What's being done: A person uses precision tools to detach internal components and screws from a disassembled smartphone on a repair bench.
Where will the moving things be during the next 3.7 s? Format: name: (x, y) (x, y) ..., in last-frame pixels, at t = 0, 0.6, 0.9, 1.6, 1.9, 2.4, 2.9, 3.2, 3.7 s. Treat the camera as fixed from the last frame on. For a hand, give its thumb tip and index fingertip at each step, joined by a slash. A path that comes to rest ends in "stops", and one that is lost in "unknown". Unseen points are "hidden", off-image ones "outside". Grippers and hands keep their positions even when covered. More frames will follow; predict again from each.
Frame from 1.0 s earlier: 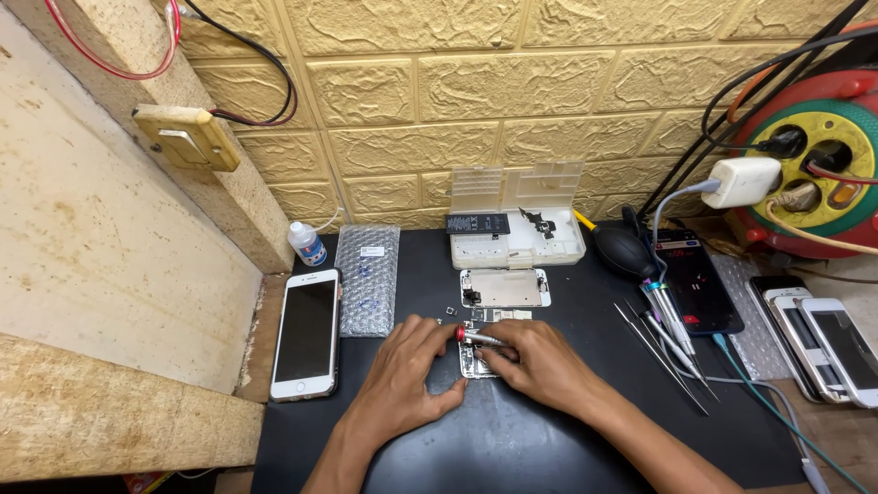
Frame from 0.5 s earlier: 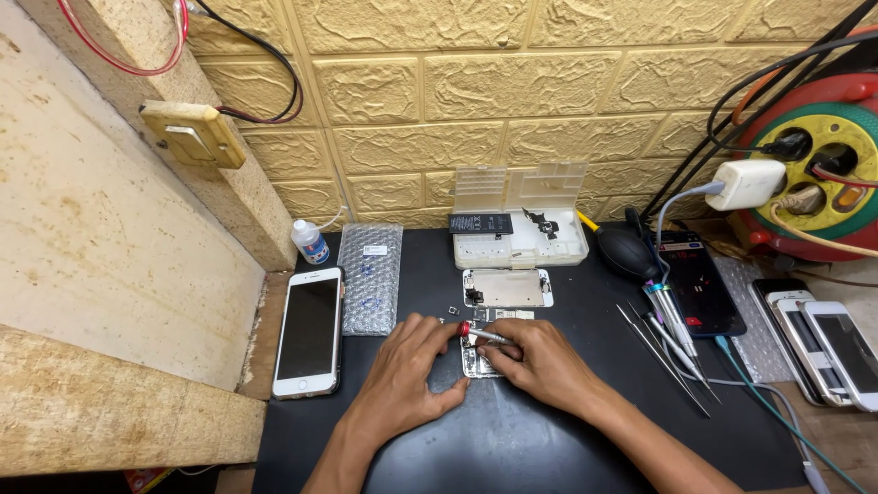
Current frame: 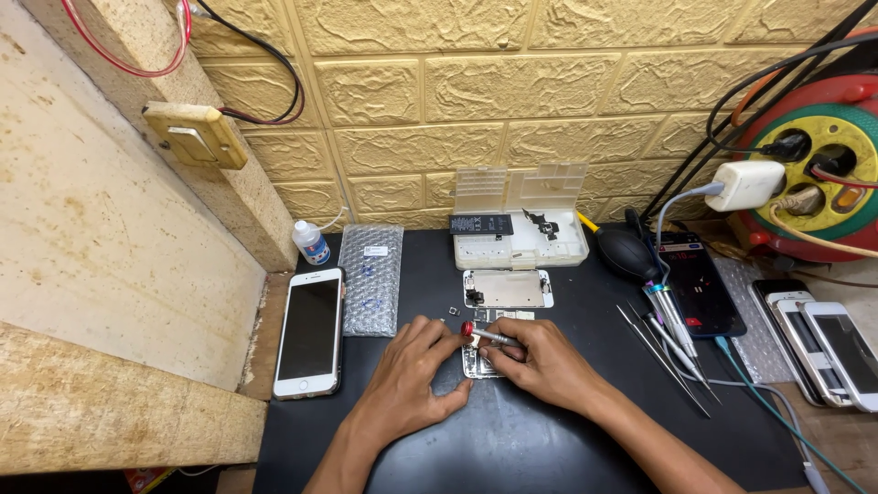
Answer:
left hand: (470, 382)/(468, 339) (472, 384)/(468, 351) (473, 382)/(468, 351) (473, 381)/(471, 337) (472, 381)/(467, 340) (472, 381)/(461, 350) (474, 384)/(457, 356) (477, 389)/(471, 366) (475, 386)/(470, 370)

